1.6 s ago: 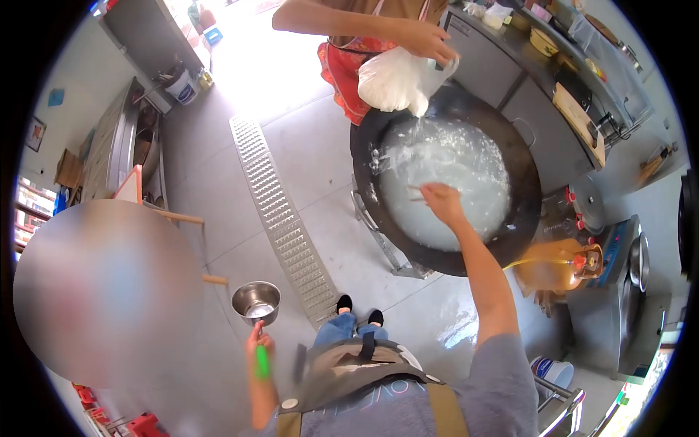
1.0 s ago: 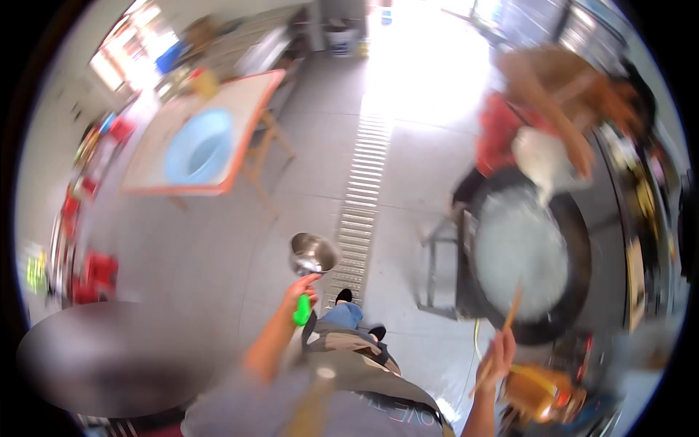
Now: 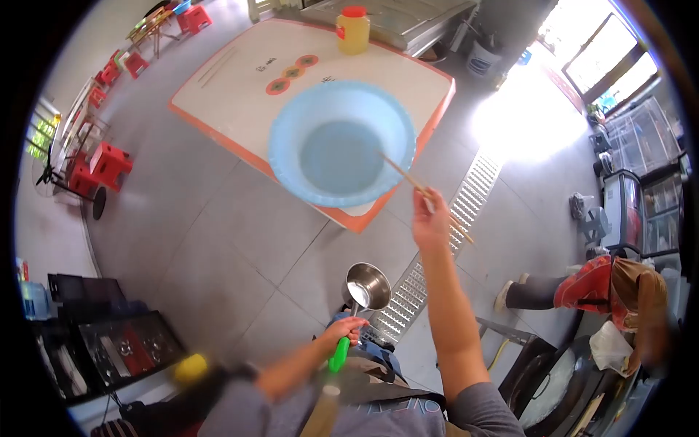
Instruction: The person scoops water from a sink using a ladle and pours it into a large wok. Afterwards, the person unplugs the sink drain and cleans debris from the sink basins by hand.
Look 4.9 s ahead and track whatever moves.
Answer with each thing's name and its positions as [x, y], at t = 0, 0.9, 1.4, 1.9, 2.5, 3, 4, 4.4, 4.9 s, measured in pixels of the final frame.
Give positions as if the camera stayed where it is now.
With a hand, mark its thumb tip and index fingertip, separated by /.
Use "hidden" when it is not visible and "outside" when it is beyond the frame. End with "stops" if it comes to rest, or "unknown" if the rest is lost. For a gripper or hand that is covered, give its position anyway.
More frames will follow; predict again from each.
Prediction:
steel ladle with green handle: [362, 300] outside outside outside outside outside outside outside outside
pair of wooden chopsticks: [427, 197] [421, 346] hidden hidden hidden hidden hidden hidden hidden
left hand: [363, 321]/[366, 324] outside outside outside/[442, 436] outside outside outside unknown
right hand: [436, 189]/[429, 189] outside outside outside outside outside outside stops

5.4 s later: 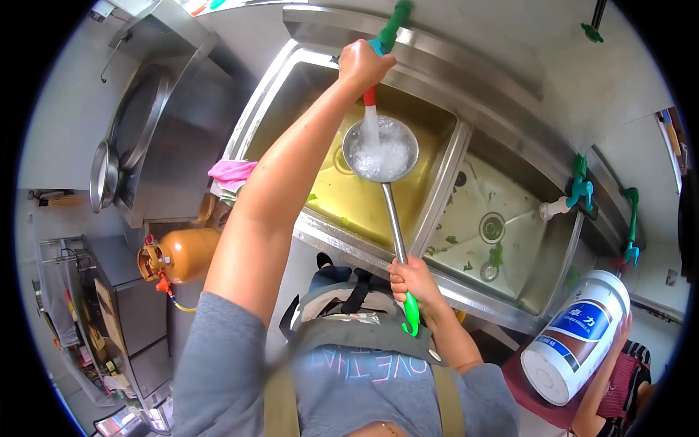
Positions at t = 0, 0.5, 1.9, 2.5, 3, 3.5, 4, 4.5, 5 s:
steel ladle with green handle: [387, 184] [371, 191] outside outside outside [151, 409] [311, 298] [379, 166] [382, 154]
teal handle of the tap with red spout: [374, 50] [383, 44] [383, 44] [383, 44] [383, 44] [383, 44] [383, 44] [383, 44] [389, 51]
left hand: [392, 61]/[371, 64] [372, 60]/[359, 41] [348, 425]/[352, 425] [368, 412]/[372, 409] [343, 426]/[348, 423] [327, 412]/[333, 412] [190, 348]/[187, 340] [367, 78]/[377, 45] [400, 63]/[391, 63]
right hand: [390, 267]/[398, 268] [399, 283]/[406, 282] outside outside outside [219, 426]/[219, 422] [338, 327]/[338, 342] [407, 229]/[408, 244] [399, 210]/[401, 222]

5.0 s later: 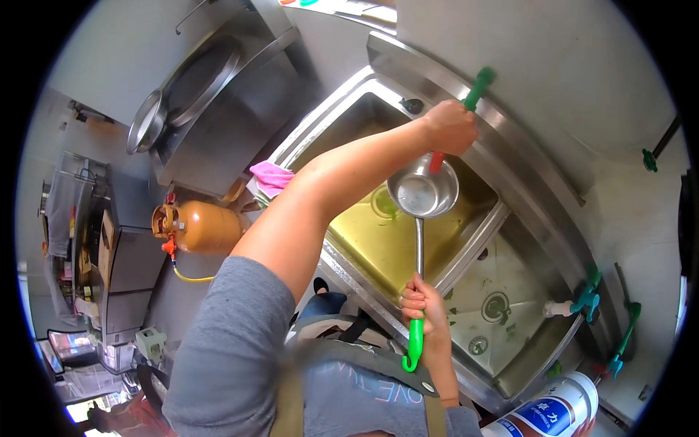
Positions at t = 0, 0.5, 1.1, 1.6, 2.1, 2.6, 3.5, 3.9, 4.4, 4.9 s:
steel ladle with green handle: [422, 219] [409, 230] [394, 243] [396, 239] [406, 234] [401, 242] [407, 237] [405, 236] [367, 254] [209, 332]
teal handle of the tap with red spout: [459, 118] [463, 116] [440, 113] [449, 115] [446, 114] [443, 117] [440, 116] [436, 114] [440, 125] [440, 125]
left hand: [466, 136]/[458, 134] [464, 138]/[460, 136] [456, 129]/[443, 125] [468, 138]/[441, 122] [457, 135]/[439, 134] [454, 133]/[437, 135] [450, 133]/[436, 137] [437, 131]/[430, 131] [394, 141]/[373, 108] [226, 363]/[229, 363]
right hand: [419, 275]/[416, 287] [412, 280]/[408, 292] [404, 286]/[406, 303] [402, 289]/[406, 304] [406, 291]/[409, 300] [406, 296]/[410, 305] [409, 294]/[418, 305] [411, 297]/[418, 308] [404, 325]/[411, 337] [271, 368]/[271, 378]

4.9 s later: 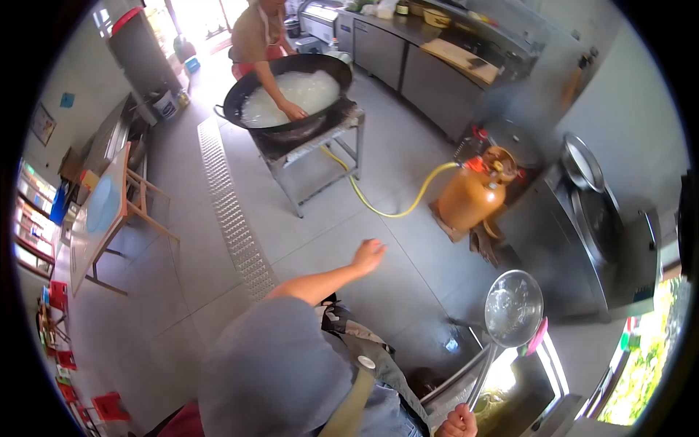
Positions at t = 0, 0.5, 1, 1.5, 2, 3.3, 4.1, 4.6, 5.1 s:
steel ladle with green handle: [500, 339] [411, 166] [344, 94] [339, 88] [347, 73] [428, 142] [584, 218] [581, 245] hidden
left hand: [384, 247]/[378, 244] [239, 274]/[242, 279] [248, 302]/[253, 306] [256, 275]/[262, 280] [240, 252]/[243, 257] [243, 240]/[240, 235] [291, 214]/[288, 214] [353, 199]/[352, 200] unknown
right hand: [467, 408]/[462, 412] [384, 202]/[388, 209] [332, 91]/[335, 92] [325, 88]/[333, 88] [319, 90]/[325, 93] [371, 159]/[370, 168] [505, 206]/[507, 210] [541, 222]/[540, 226] unknown

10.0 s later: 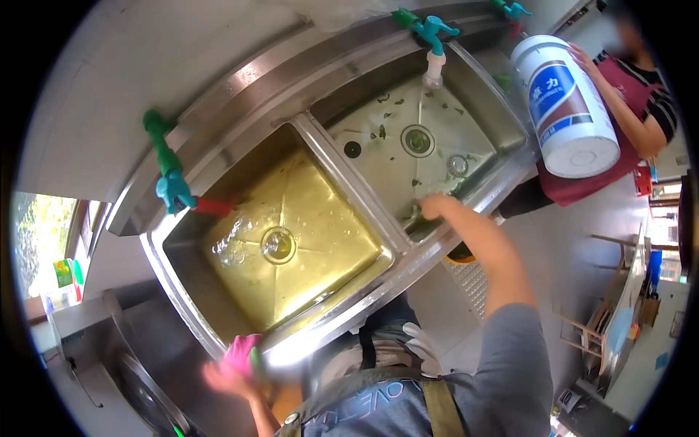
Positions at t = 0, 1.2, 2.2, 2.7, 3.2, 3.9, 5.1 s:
bunch of green vegetable scraps: [418, 210] hidden [403, 204] [405, 213] [410, 217] [417, 216] [418, 215]
left hand: [227, 362]/[215, 361] [311, 321]/[299, 322] [402, 192]/[406, 188] [403, 202]/[407, 199] [409, 206]/[412, 201] [415, 205]/[419, 202] [411, 201]/[419, 198]
right hand: [429, 215]/[420, 206] [417, 145]/[413, 137] [417, 86]/[420, 88] [394, 177]/[397, 179] [429, 151]/[431, 151] [414, 143]/[411, 136] [416, 139]/[417, 137]

